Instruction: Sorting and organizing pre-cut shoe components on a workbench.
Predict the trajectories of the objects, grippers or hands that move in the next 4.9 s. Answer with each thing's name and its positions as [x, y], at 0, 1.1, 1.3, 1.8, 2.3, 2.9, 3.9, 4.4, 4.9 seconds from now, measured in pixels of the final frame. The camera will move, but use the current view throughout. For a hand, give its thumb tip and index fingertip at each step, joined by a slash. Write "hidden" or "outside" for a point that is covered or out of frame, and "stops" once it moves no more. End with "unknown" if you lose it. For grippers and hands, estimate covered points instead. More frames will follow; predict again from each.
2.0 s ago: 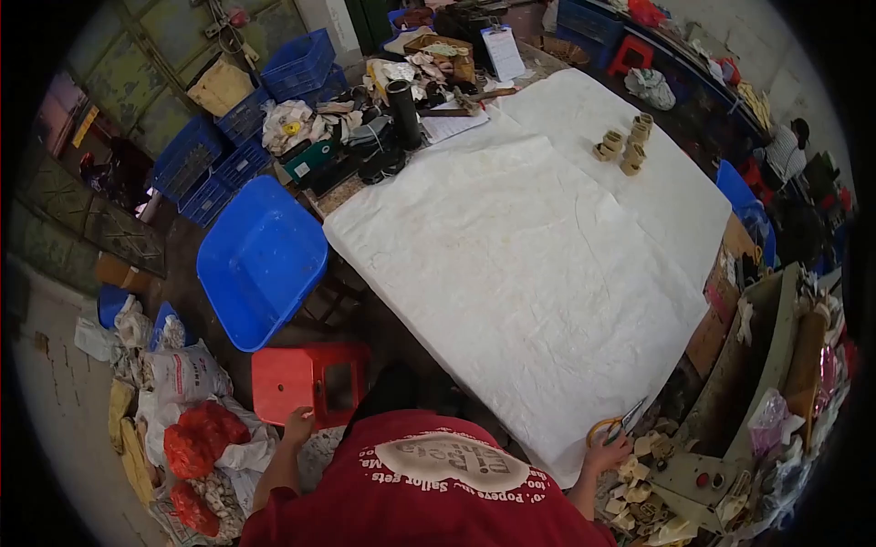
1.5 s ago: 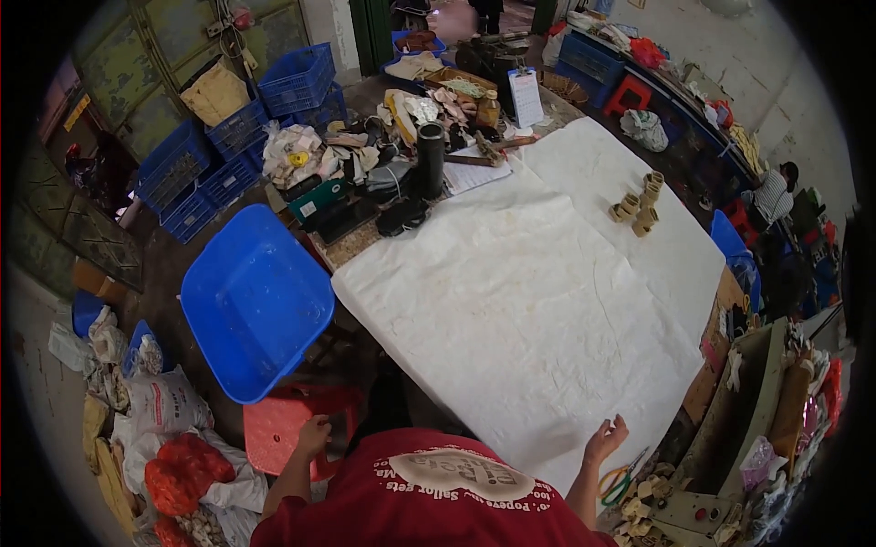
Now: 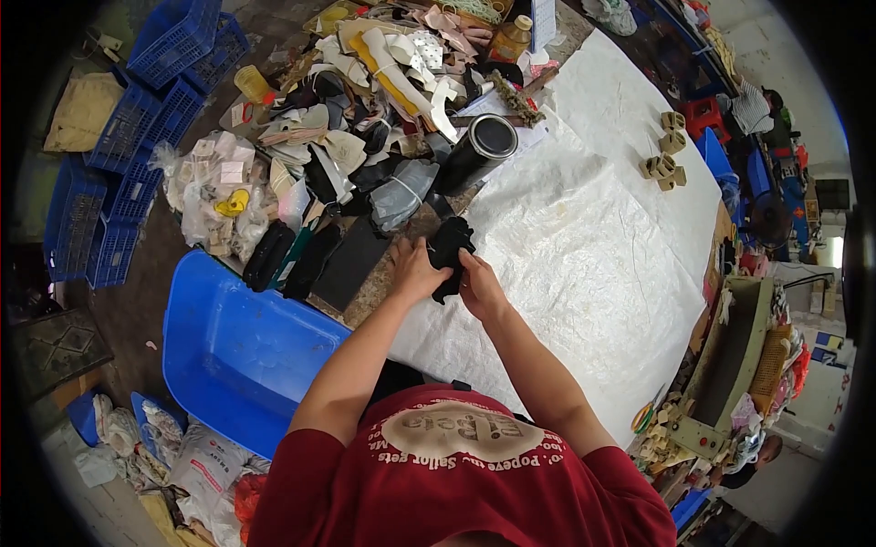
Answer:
thick bundle of black and grey shoe pieces: [441, 249] [429, 291] [427, 300] [428, 315] [427, 316] [432, 320] [441, 324] [442, 318] [405, 315]
thin stack of grey shoe pieces: [457, 250] [489, 306] [492, 309] [500, 319] [502, 318] [510, 323] stops
thin rubber band: hidden [428, 296] [424, 306] [427, 319] [426, 320] [431, 323] [439, 323] [444, 323] [557, 312]
left hand: [447, 270]/[422, 239] [406, 299]/[419, 284] [400, 306]/[419, 293] [403, 316]/[422, 312] [402, 317]/[421, 315] [411, 322]/[430, 324] [434, 348]/[435, 308] [428, 340]/[422, 299] [397, 332]/[396, 311]
right hand: [462, 250]/[452, 251] [511, 280]/[477, 293] [516, 284]/[480, 294] [501, 325]/[498, 315] [516, 328]/[528, 318] [441, 341]/[450, 334] [441, 327]/[445, 313] [448, 336]/[456, 328] [558, 305]/[556, 308]

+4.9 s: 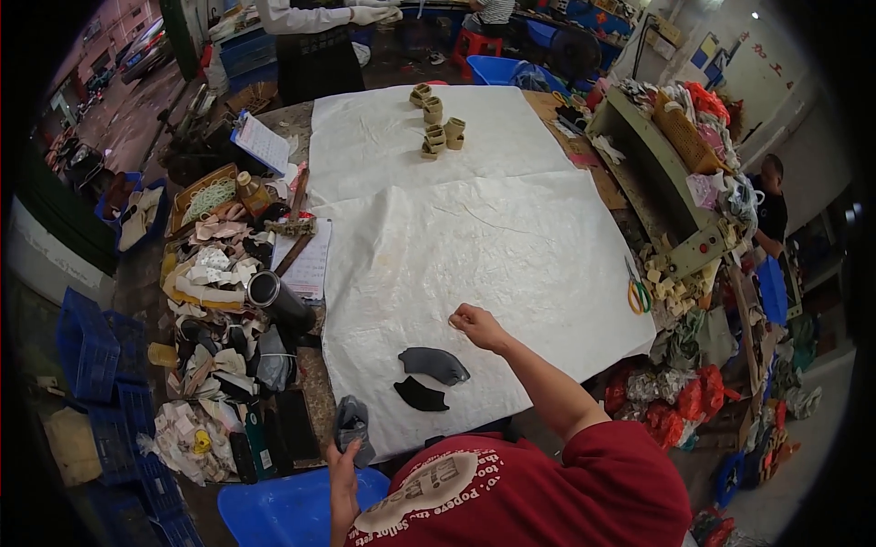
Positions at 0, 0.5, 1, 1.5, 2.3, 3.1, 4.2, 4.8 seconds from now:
thick bundle of black and grey shoe pieces: [353, 427] [371, 412] stops
thin stack of grey shoe pieces: [434, 364] [434, 364] [425, 362] [429, 370] [472, 393] [462, 380] stops
curved grey shoe piece: hidden hidden hidden hidden [482, 383] [510, 368] [493, 366] [506, 378]
left hand: [359, 441]/[351, 428] [368, 419]/[354, 411] [357, 427]/[334, 415] [407, 416]/[389, 390] [455, 399]/[464, 392] [439, 408]/[415, 398] [488, 382]/[490, 355] [510, 378]/[506, 363]
right hand: [450, 320]/[454, 321] [485, 334]/[490, 318] [438, 378]/[439, 354] [444, 382]/[446, 369] [491, 368]/[480, 365] [513, 359]/[508, 351] [501, 371]/[496, 376] [508, 373]/[508, 377]

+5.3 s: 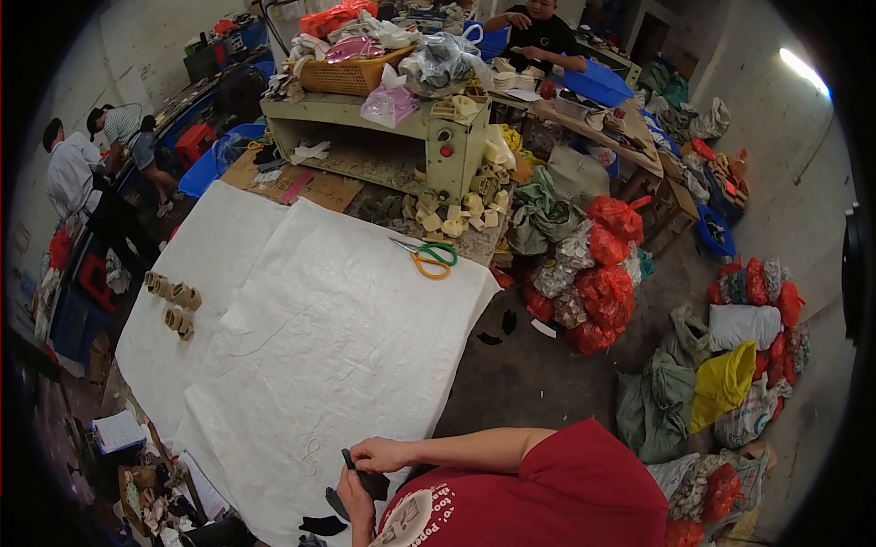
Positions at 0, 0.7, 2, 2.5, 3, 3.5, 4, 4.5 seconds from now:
curved grey shoe piece: [364, 476] [358, 482] [354, 483] [357, 484] [356, 492] [350, 490] [343, 479] [308, 466]
left hand: [351, 471]/[358, 462] [337, 475]/[351, 475] [345, 481]/[349, 478] [345, 482]/[354, 481] [330, 484]/[344, 481] [325, 482]/[339, 476] [316, 479]/[323, 466] [279, 475]/[285, 460]
right hand: [359, 468]/[361, 469] [357, 476]/[356, 474] [350, 479]/[353, 480] [354, 479]/[357, 477] [354, 489]/[354, 486] [352, 492]/[354, 489] [389, 488]/[383, 486] [491, 423]/[489, 415]

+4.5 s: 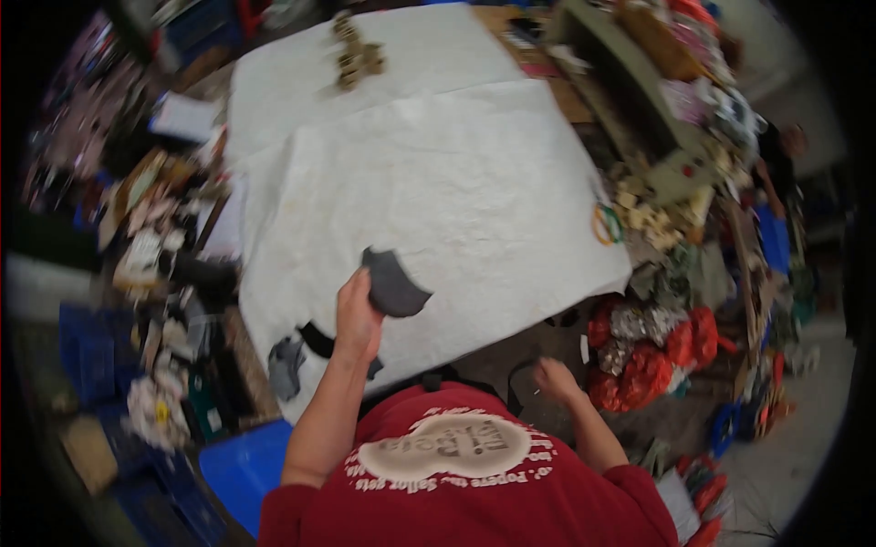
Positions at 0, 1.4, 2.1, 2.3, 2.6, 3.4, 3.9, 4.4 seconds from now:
curved grey shoe piece: [394, 284] [391, 339] [373, 342] [373, 342] [373, 342] hidden hidden hidden
grey shoe piece with black backing: [316, 339] [316, 339] [316, 339] [316, 339] [323, 339] [358, 339] [372, 346] [374, 337]
left hand: [359, 271]/[377, 261] [383, 335]/[375, 322] [342, 350]/[317, 337] [339, 348]/[306, 340] [331, 345]/[317, 336] [350, 356]/[363, 350] [379, 356]/[379, 361] [377, 358]/[373, 350]
right hand: [533, 379]/[535, 372] [399, 364]/[402, 365] [411, 371]/[408, 365] [414, 370]/[412, 363] [418, 364]/[416, 358] [377, 332]/[379, 335] [401, 337]/[397, 324] [562, 404]/[574, 382]

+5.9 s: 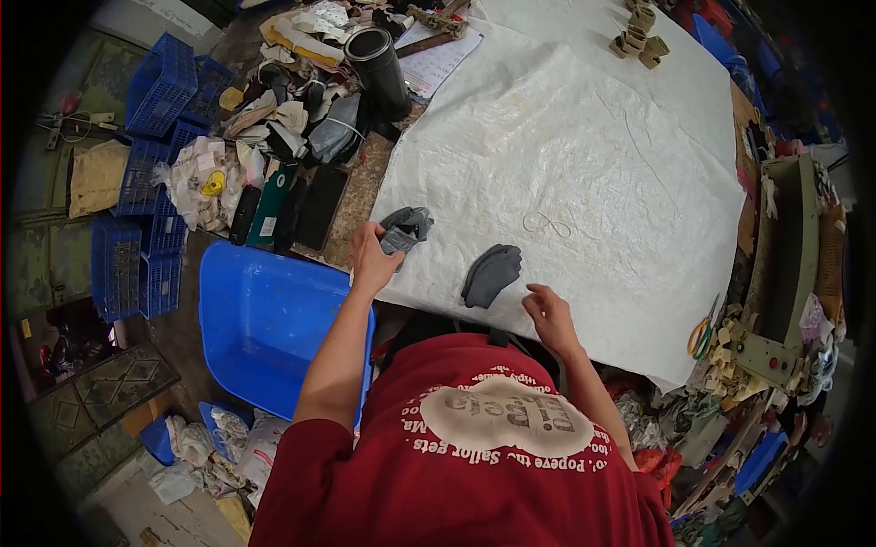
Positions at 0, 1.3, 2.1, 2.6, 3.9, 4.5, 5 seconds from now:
thick bundle of black and grey shoe pieces: [404, 230] [420, 240] [459, 242] [491, 267] [512, 294] [513, 291] [499, 241]
left hand: [398, 253]/[381, 231] [417, 245]/[414, 226] [450, 266]/[449, 223] [468, 289]/[488, 250] [513, 282]/[521, 267] [515, 275]/[521, 268] [497, 224]/[513, 225]
right hand: [527, 303]/[528, 288] [436, 245]/[446, 235] [462, 258]/[468, 260] [494, 281]/[490, 287] [531, 308]/[528, 303] [528, 312]/[528, 306] [553, 354]/[549, 349]

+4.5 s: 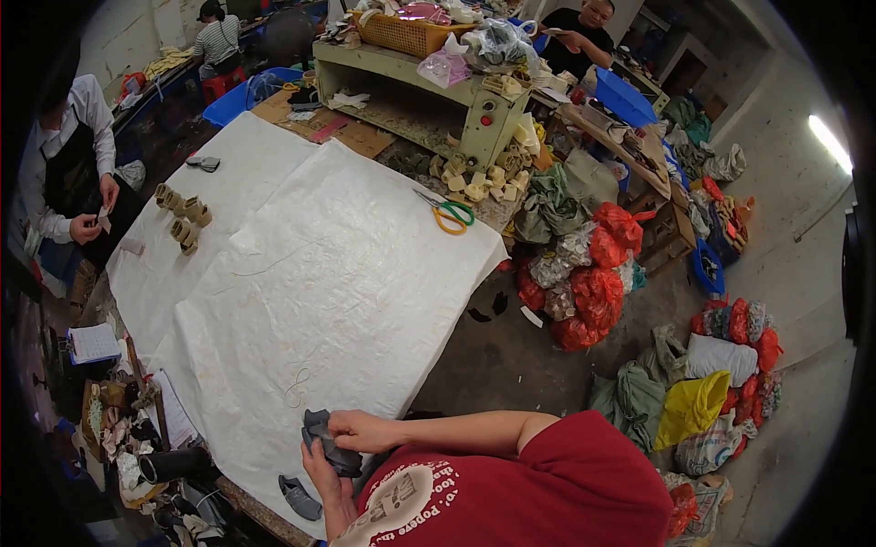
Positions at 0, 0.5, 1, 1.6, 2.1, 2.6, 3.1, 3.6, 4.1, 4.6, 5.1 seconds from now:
thick bundle of black and grey shoe pieces: [328, 443] [295, 437] [306, 427] [291, 491] [306, 476] [313, 455] [314, 450] [320, 444] [326, 446] stops
curved grey shoe piece: hidden [327, 444] [307, 420] [321, 436] [315, 448] [296, 443] stops
left hand: [315, 440]/[315, 429] [277, 439]/[284, 424] [306, 423]/[296, 412] [284, 490]/[277, 482] [309, 479]/[294, 470] [324, 472]/[299, 456] [329, 467]/[304, 451] [333, 462]/[310, 444] [337, 461]/[317, 444] stops
right hand: [339, 442]/[338, 438] [386, 424]/[385, 424] [360, 407]/[359, 397] [330, 429]/[337, 424] [330, 440]/[333, 434] [319, 455]/[327, 456] [327, 447]/[331, 448] [333, 441]/[339, 443] stops

